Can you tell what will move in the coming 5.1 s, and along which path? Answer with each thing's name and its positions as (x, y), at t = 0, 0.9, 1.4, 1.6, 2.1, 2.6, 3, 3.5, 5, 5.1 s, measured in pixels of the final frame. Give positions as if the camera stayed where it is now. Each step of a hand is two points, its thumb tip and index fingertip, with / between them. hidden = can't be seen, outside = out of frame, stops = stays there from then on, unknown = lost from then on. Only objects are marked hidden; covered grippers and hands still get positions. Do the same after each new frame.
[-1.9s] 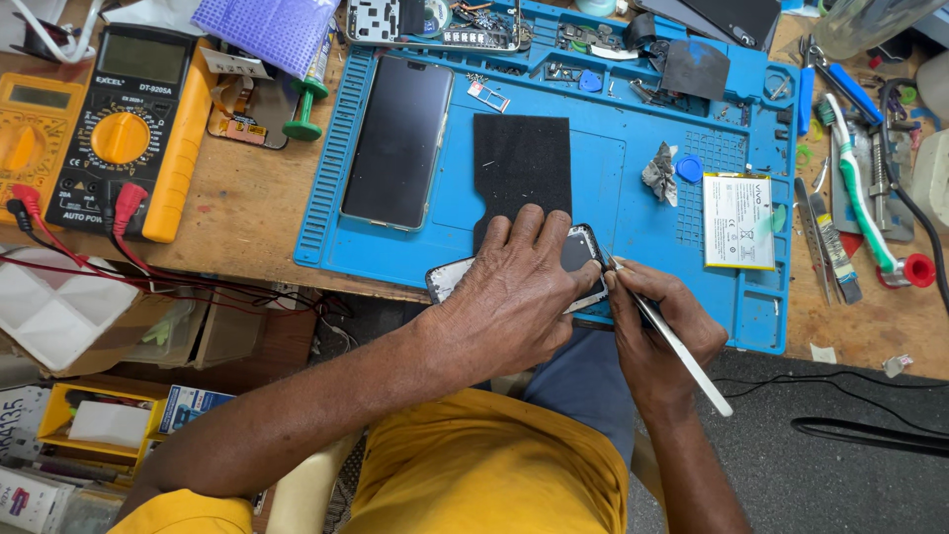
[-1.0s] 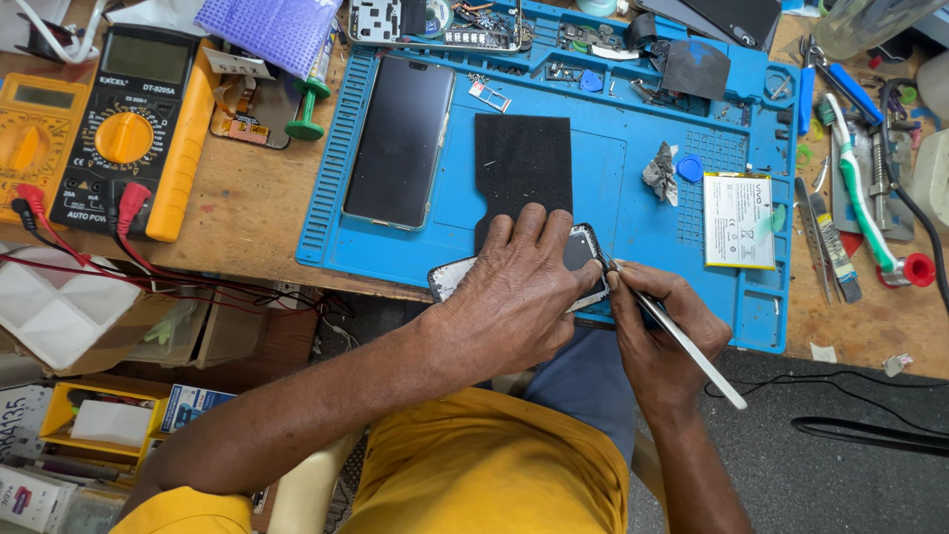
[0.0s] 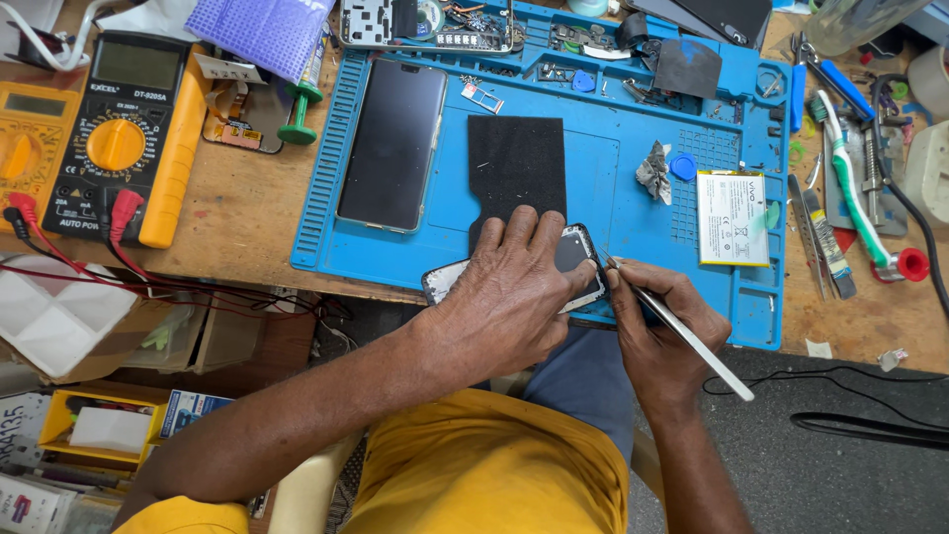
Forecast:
metal scalpel: (681, 328) (680, 327) (677, 325) (685, 326) (685, 326) (695, 323) (683, 323) (677, 328) (670, 295) (671, 296)
right hand: (613, 276)/(624, 269) (613, 274)/(623, 267) (610, 275)/(621, 266) (614, 275)/(626, 268) (614, 274)/(624, 267) (616, 272)/(629, 264) (611, 269)/(623, 263) (611, 272)/(622, 265) (605, 250)/(613, 241) (605, 245)/(613, 236)

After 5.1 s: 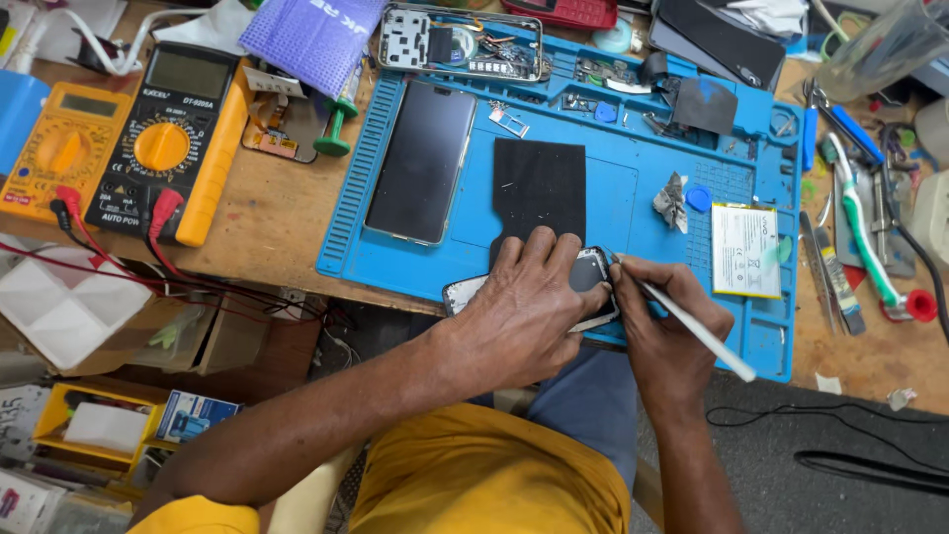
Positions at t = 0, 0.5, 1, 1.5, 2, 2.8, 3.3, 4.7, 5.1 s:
opened phone chassis: (531, 298) (542, 294) (544, 293) (542, 293) (518, 305) (511, 308) (547, 313) (539, 319) (536, 323)
metal scalpel: (684, 316) (680, 308) (663, 252) (646, 226) (621, 248) (634, 248) (635, 345) (603, 240) (606, 255)
left hand: (566, 326)/(597, 288) (565, 351)/(574, 284) (559, 349)/(567, 286) (555, 347)/(560, 287) (505, 364)/(508, 307) (500, 372)/(493, 304) (541, 380)/(511, 281) stops
right hand: (621, 264)/(629, 256) (608, 263)/(619, 256) (595, 250)/(607, 244) (587, 234)/(598, 224) (555, 252)/(563, 244) (573, 253)/(589, 246) (570, 297)/(579, 285) (558, 257)/(562, 241) (570, 253)/(570, 239)

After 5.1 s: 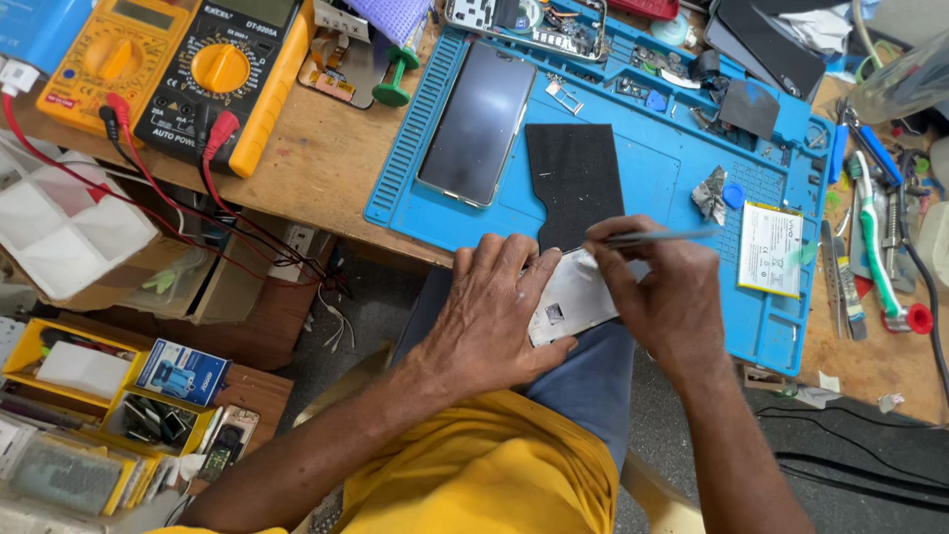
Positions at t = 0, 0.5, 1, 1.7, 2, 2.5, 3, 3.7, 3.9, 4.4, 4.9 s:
opened phone chassis: (577, 295) (577, 293) (571, 294) (577, 292) (582, 286) (582, 287) (585, 288) (586, 287) (586, 287) (618, 285) (628, 281)
metal scalpel: (652, 237) (666, 232) (671, 339) (669, 350) (604, 353) (603, 354) (588, 372) (574, 357) (581, 363) (660, 318) (654, 314)
left hand: (568, 347)/(554, 250) (565, 349)/(550, 253) (563, 351)/(548, 256) (555, 370)/(535, 242) (545, 358)/(518, 238) (542, 360)/(518, 241) (535, 359)/(514, 234) (533, 355)/(505, 231) (535, 353)/(504, 230) (561, 342)/(538, 197) (561, 342)/(532, 194)
right hand: (617, 233)/(619, 220) (622, 229)/(623, 223) (641, 280)/(641, 257) (624, 295)/(630, 276) (576, 307)/(581, 289) (578, 308)/(580, 290) (547, 326)/(547, 304) (539, 323)/(537, 301) (539, 321)/(538, 301) (601, 285)/(612, 259) (592, 276)/(599, 255)

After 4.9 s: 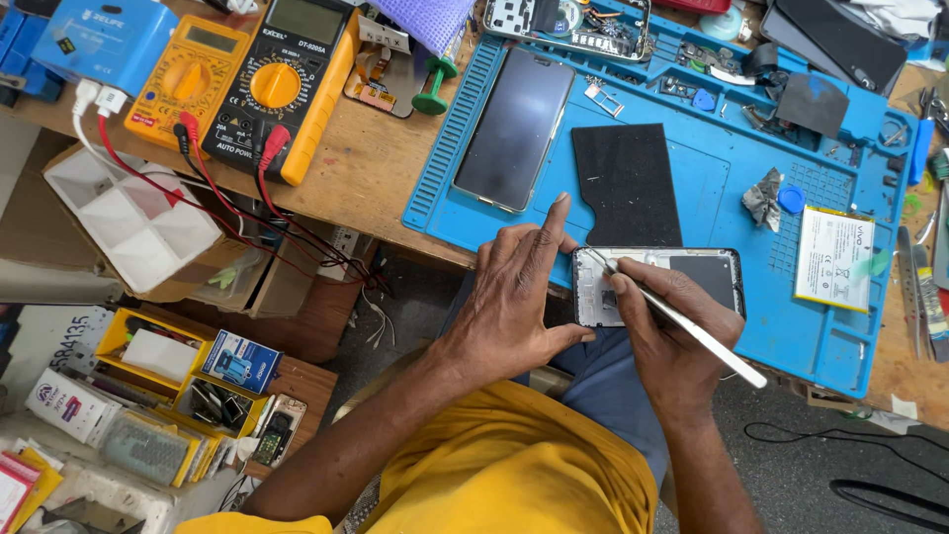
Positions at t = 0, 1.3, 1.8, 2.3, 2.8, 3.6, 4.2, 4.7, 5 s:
opened phone chassis: (657, 286) (653, 284) (653, 283) (653, 285) (665, 293) (655, 279) (658, 270) (668, 265) (673, 264)
metal scalpel: (684, 320) (676, 312) (686, 309) (718, 345) (788, 310) stops
crumpled dirty tissue: (764, 199) (764, 199) (764, 199) (764, 199) (764, 199) (615, 217) (611, 173) (569, 283) (577, 233)
left hand: (588, 346)/(557, 197) (582, 338)/(546, 188) (579, 339)/(548, 188) (578, 336)/(554, 193) (596, 338)/(596, 209) (597, 306)/(627, 291) (597, 315)/(610, 280) (575, 310)/(558, 176) (580, 312)/(564, 179)
right hand: (619, 280)/(627, 258) (609, 282)/(610, 261) (612, 272)/(608, 255) (629, 304)/(624, 304) (788, 258)/(812, 253) (623, 231)/(622, 220) (607, 194)/(600, 177) (597, 298)/(590, 282) (583, 249)/(586, 240)

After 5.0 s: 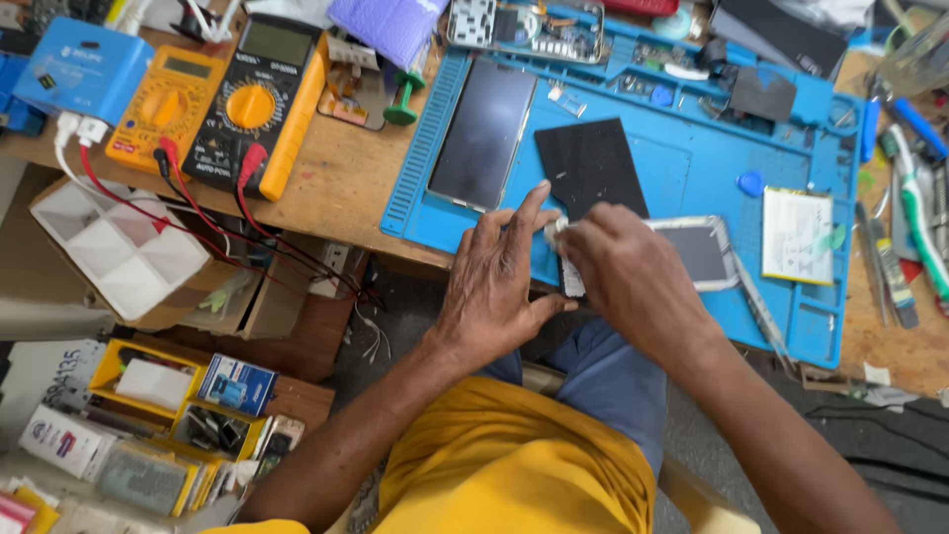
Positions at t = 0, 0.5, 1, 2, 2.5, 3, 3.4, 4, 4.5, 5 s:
opened phone chassis: (652, 255) (644, 251) (645, 249) (625, 255) (616, 257) (613, 257) (614, 261) (613, 259) (609, 265) (612, 267)
crumpled dirty tissue: (558, 231) (615, 303) (742, 266) (721, 257) (687, 202) (686, 214) (726, 174) (683, 201) (674, 207) (707, 162)
left hand: (568, 309)/(541, 180) (570, 310)/(558, 187) (582, 313)/(568, 187) (570, 318)/(561, 217) (566, 318)/(565, 228) stops
right hand: (566, 247)/(568, 238) (641, 312)/(636, 298) (752, 299)/(749, 281) (717, 277)/(726, 266) (684, 211)/(691, 210) (680, 213)/(693, 213) (715, 183)/(719, 179) (677, 211)/(685, 209) (675, 210)/(684, 208) (709, 170)/(714, 164)

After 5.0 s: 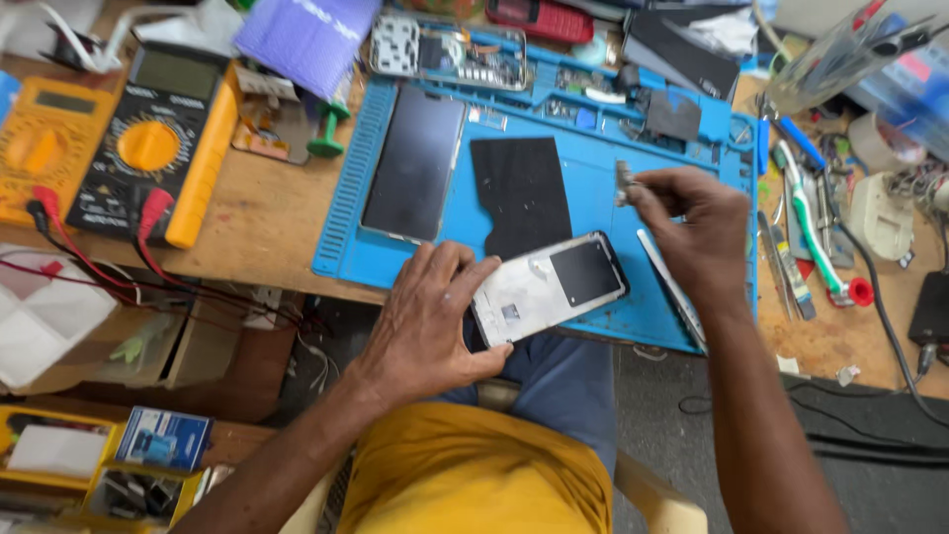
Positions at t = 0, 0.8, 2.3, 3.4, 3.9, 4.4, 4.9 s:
metal scalpel: (672, 289) (672, 289) (663, 268) (665, 271) (661, 276) stops
crumpled dirty tissue: (624, 182) (638, 196) stops
left hand: (502, 348)/(493, 258) (505, 362)/(492, 238) (536, 318)/(545, 267) (535, 321)/(554, 265) (536, 322)/(549, 271) (537, 320)/(552, 269) (538, 324)/(556, 264)
right hand: (630, 184)/(634, 177) (689, 295)/(707, 274) (612, 276)/(616, 259) stops

